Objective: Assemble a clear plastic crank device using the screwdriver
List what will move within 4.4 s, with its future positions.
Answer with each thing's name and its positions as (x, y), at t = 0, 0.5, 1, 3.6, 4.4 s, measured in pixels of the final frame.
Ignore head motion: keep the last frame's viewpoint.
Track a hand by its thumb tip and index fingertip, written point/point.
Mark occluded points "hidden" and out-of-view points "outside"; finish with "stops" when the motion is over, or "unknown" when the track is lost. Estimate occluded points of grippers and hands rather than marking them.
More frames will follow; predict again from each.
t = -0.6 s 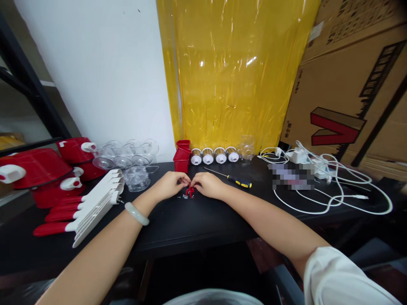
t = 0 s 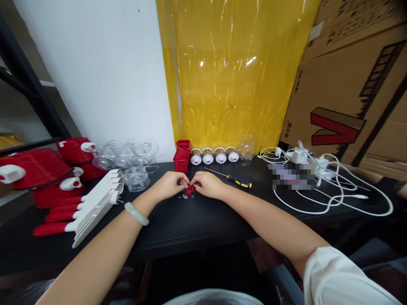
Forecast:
white crank handle with red grip: (79, 221) (79, 221) (79, 221) (97, 214) (99, 213)
left hand: (186, 186)/(190, 186) (187, 187)/(188, 187) (188, 186)/(188, 187) (115, 201)/(102, 200) (110, 207)/(100, 204)

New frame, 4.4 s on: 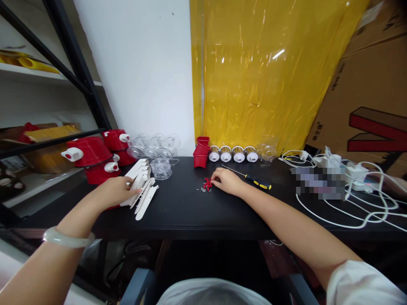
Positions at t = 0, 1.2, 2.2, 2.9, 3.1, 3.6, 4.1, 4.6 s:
white crank handle with red grip: (135, 191) (155, 157) (199, 170) (199, 168) (199, 168) (192, 144) (209, 164) (210, 166)
small red plastic latch: (211, 180) (211, 180) (209, 179) (212, 180) (213, 181) (217, 159) (214, 159) (215, 161)
left hand: (141, 189)/(132, 185) (156, 169)/(151, 161) (193, 176)/(193, 174) (196, 174)/(197, 172) (194, 173)/(196, 170) (195, 146)/(190, 145) (211, 157)/(212, 163) (214, 158)/(213, 164)
right hand: (212, 182)/(212, 182) (213, 182)/(212, 182) (212, 181)/(208, 180) (215, 180)/(213, 179) (214, 181)/(215, 180) (218, 162)/(220, 160) (217, 163)/(215, 162) (217, 164)/(216, 163)

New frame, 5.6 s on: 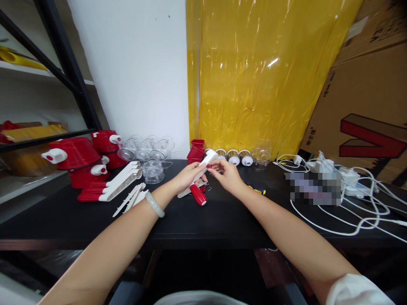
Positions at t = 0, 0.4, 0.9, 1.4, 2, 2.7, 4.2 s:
small red plastic latch: (209, 166) (209, 167) (209, 167) (211, 168) (211, 169) hidden (205, 158)
left hand: (208, 163)/(207, 170) (209, 164)/(208, 171) (209, 164)/(209, 171) (209, 165)/(211, 171) (210, 167)/(211, 172) (200, 160)/(210, 167) (203, 165)/(203, 166)
right hand: (208, 170)/(210, 167) (208, 171)/(211, 166) (208, 170)/(211, 167) (207, 172)/(212, 168) (207, 172)/(216, 165) (213, 168)/(215, 162) (215, 167)/(215, 152)

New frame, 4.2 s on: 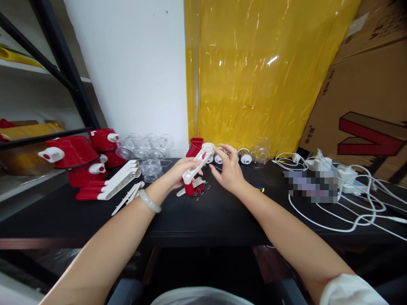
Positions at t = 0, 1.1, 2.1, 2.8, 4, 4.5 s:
white crank handle with red grip: (197, 165) (201, 162) (201, 163) (203, 165) stops
left hand: (202, 164)/(202, 165) (204, 169)/(200, 168) (204, 170)/(200, 168) (205, 172)/(201, 172) (208, 174)/(203, 173) (209, 173)/(205, 171)
right hand: (214, 165)/(214, 150) (206, 192)/(204, 193) (211, 169)/(213, 167) (210, 171)/(212, 170) (209, 168)/(214, 165) (209, 167)/(219, 149)

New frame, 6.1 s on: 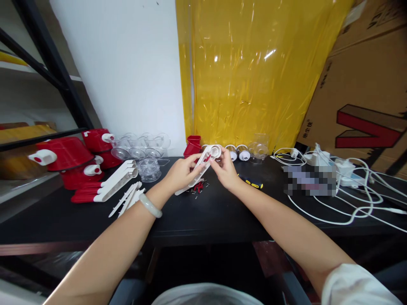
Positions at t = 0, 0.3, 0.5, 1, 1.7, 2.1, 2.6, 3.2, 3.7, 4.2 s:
white crank handle with red grip: (203, 162) (193, 156) (192, 156) (190, 153) (193, 156) (193, 159) (194, 162) stops
flat white handle cover strip: (184, 190) (184, 190) (183, 186) (187, 172) (200, 156) (201, 163) (195, 161) (198, 162) stops
small red plastic latch: (207, 158) (194, 150) (194, 150) (191, 149) hidden hidden hidden hidden hidden hidden
left hand: (204, 166)/(205, 157) (194, 156)/(193, 153) (193, 157)/(192, 154) (190, 157)/(188, 152) (200, 163)/(195, 153) (206, 173)/(199, 152) (208, 175)/(201, 157) (207, 175)/(202, 160) stops
right hand: (209, 160)/(215, 148) (202, 175)/(197, 169) (199, 182)/(192, 178) (199, 173)/(196, 168) (205, 167)/(210, 150) (204, 169)/(205, 153) stops

